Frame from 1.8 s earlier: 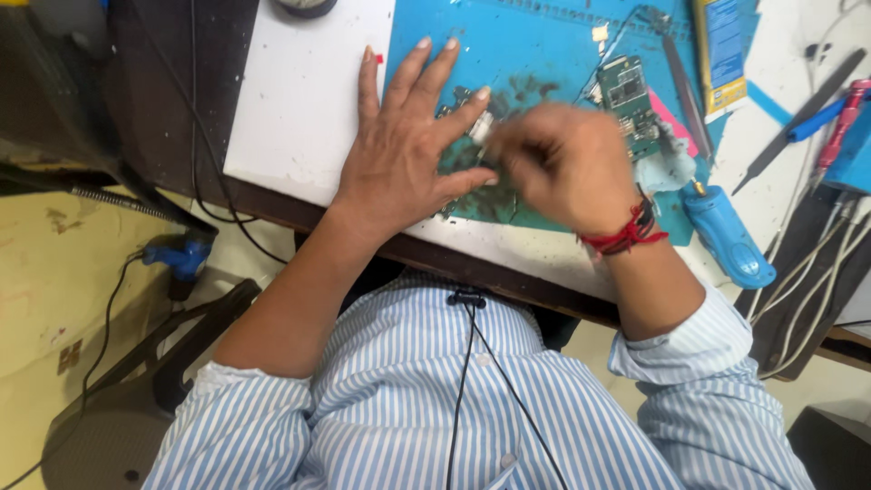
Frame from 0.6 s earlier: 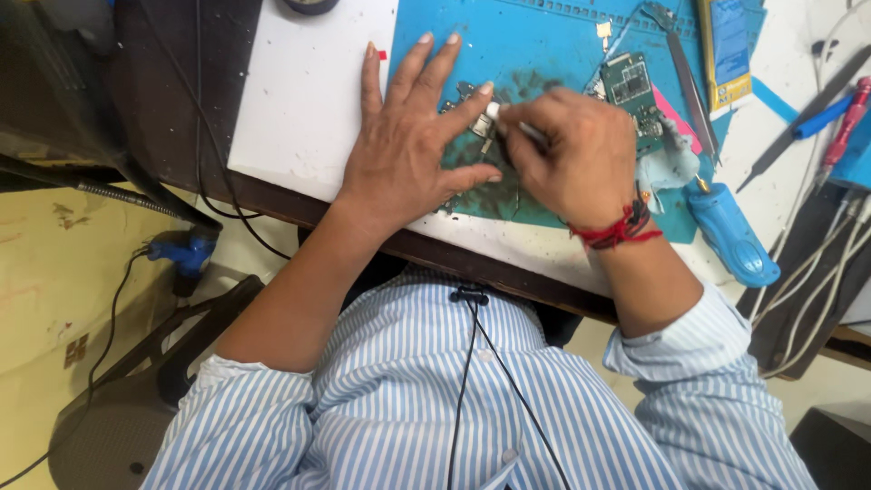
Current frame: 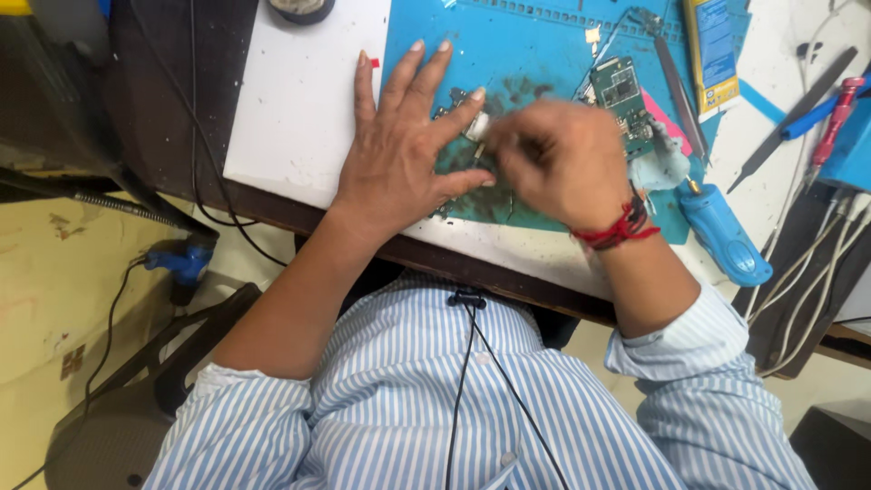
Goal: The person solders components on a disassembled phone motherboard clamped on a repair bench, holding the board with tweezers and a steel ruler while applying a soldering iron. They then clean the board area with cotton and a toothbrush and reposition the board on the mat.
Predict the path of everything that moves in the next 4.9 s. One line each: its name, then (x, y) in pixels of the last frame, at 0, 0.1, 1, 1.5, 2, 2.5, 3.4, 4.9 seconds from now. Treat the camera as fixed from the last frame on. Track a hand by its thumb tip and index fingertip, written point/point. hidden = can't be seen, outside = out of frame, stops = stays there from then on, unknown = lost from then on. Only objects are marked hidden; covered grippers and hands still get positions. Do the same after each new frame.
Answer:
white and red toothbrush: (514, 140) (510, 160) (515, 149) (515, 143) (537, 124) (520, 150) (517, 152) (559, 128)
right hand: (498, 149)/(493, 139) (494, 154)/(491, 142) (492, 155)/(487, 141) (500, 144)/(497, 132) (517, 111)/(527, 102) (501, 143)/(498, 133) (501, 156)/(493, 147) (681, 106)/(691, 98)

